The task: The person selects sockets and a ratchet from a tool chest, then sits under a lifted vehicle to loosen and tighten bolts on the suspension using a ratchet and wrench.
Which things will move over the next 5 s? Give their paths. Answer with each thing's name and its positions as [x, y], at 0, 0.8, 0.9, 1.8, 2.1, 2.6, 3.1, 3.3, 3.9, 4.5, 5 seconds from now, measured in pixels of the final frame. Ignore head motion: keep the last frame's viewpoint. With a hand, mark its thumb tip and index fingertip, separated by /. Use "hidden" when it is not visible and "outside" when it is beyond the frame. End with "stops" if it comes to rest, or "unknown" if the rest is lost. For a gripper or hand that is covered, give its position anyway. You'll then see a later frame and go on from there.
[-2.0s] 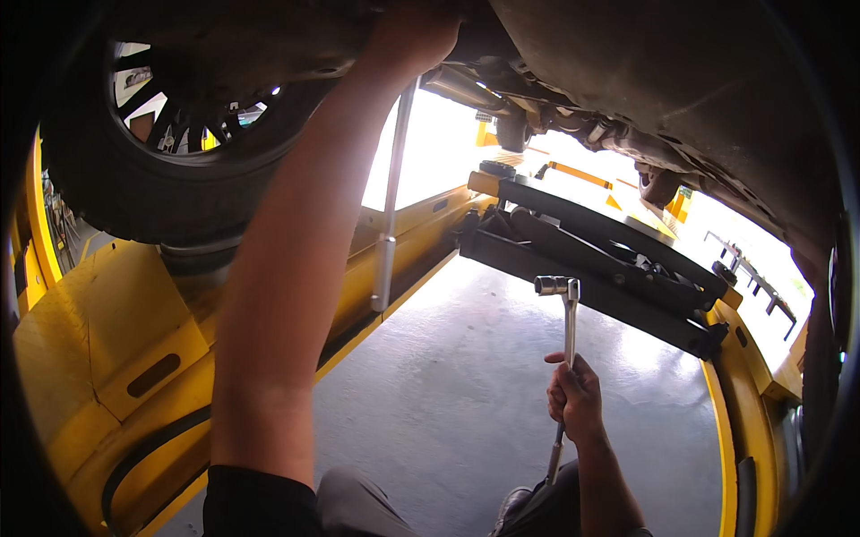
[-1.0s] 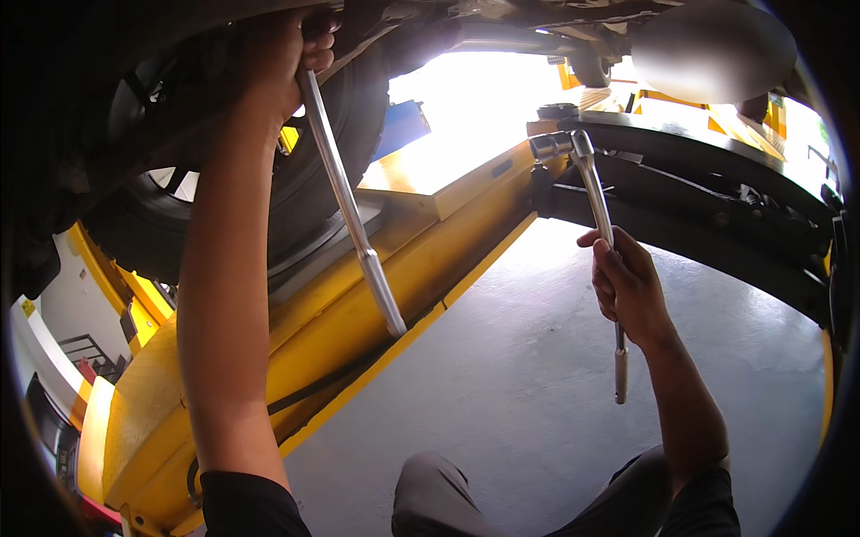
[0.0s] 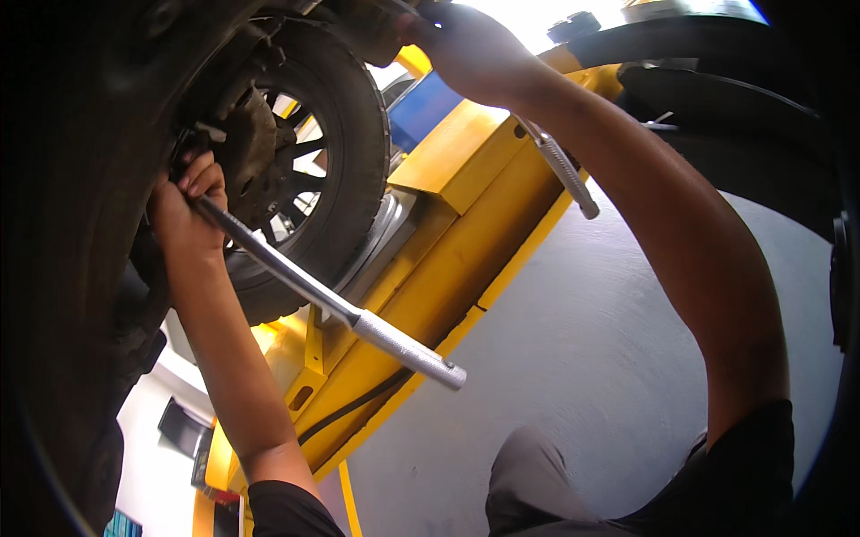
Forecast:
long chrome breaker bar: [320, 293] [293, 362] [288, 360] [308, 297] [298, 314] [275, 310] [270, 315] [271, 314] [268, 305] [288, 291] [307, 266]
chrome ratchet with socket: [504, 97] [417, 127] [415, 120] [409, 98] [403, 80] [397, 83] [378, 95] [380, 94] [416, 70] hidden hidden
left hand: [168, 146]/[180, 140] [158, 165]/[176, 160] [156, 164]/[175, 159] [172, 141]/[191, 141] [164, 151]/[181, 149] [255, 297]/[303, 303] [253, 289]/[308, 317] [255, 286]/[309, 314] [252, 280]/[306, 312] [259, 271]/[320, 297] [273, 263]/[337, 277]
right hand: [430, 49]/[404, 28] [346, 78]/[355, 78] [354, 71]/[363, 74] [455, 146]/[463, 144] [462, 141]/[473, 145] [460, 146]/[471, 157] [450, 160]/[459, 163] [453, 160]/[460, 161] [472, 124]/[480, 142] [534, 53]/[536, 58] [554, 20]/[546, 19]

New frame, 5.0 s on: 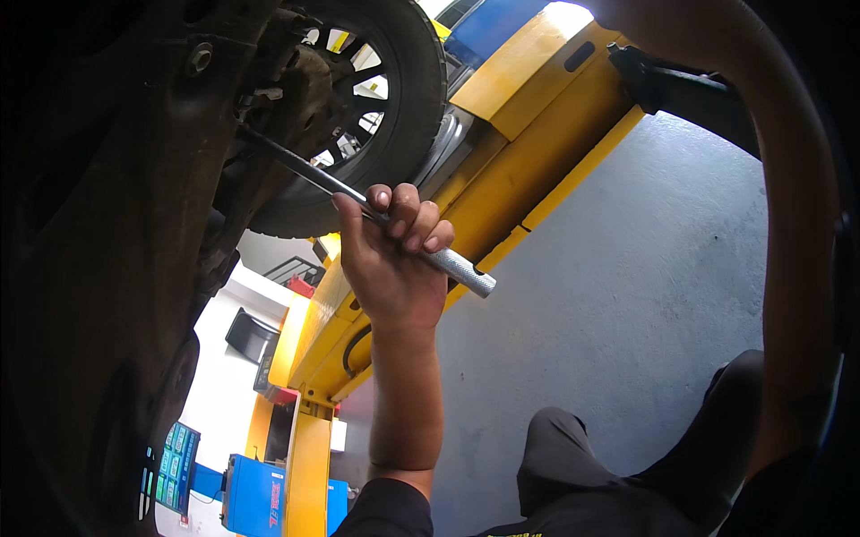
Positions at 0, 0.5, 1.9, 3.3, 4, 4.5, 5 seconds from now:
long chrome breaker bar: [359, 200] [363, 203] [408, 155] hidden hidden hidden hidden
left hand: [329, 204]/[376, 214] [344, 203]/[394, 205] [515, 402]/[512, 400] [545, 460]/[525, 461] [547, 529]/[528, 529] outside outside

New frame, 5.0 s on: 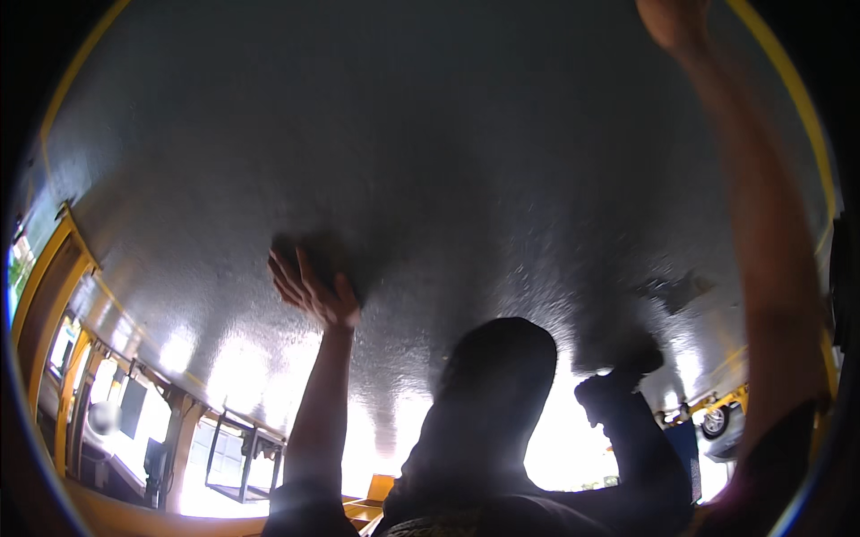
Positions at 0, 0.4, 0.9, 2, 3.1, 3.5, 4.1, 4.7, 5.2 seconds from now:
left hand: [343, 272]/[295, 245] [358, 275]/[323, 251] [194, 39]/[158, 63] unknown

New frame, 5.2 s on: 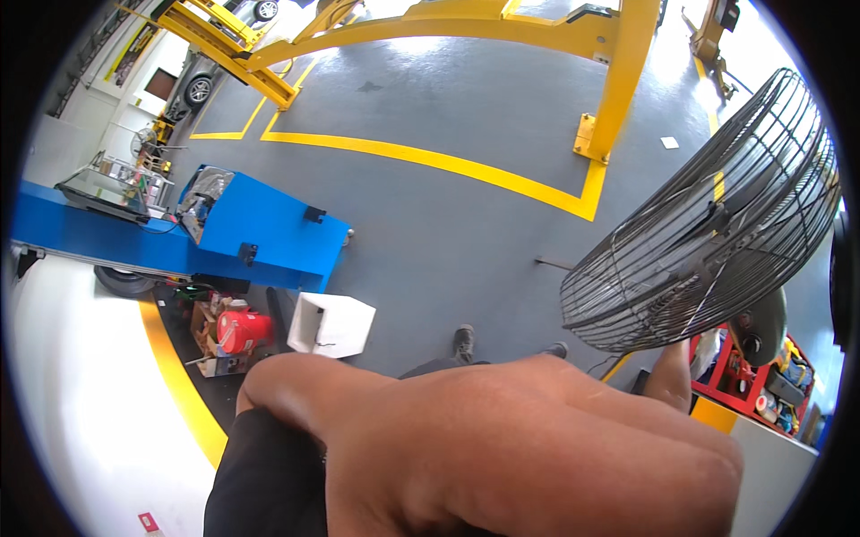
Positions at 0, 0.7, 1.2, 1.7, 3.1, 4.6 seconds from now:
metal pedestal fan: [712, 235] [728, 238] [587, 125] [587, 125] [587, 125] hidden
yellow clipboard with form: outside outside outside outside [234, 108] [213, 224]
left hand: outside [174, 325]/[181, 284] [384, 103]/[395, 102] [418, 10]/[419, 14] [231, 151]/[231, 157] [200, 276]/[207, 272]
right hand: [686, 289]/[688, 286] [633, 357]/[630, 359] [529, 287]/[529, 290] [553, 86]/[556, 93] [411, 64]/[414, 69] [376, 75]/[380, 80]

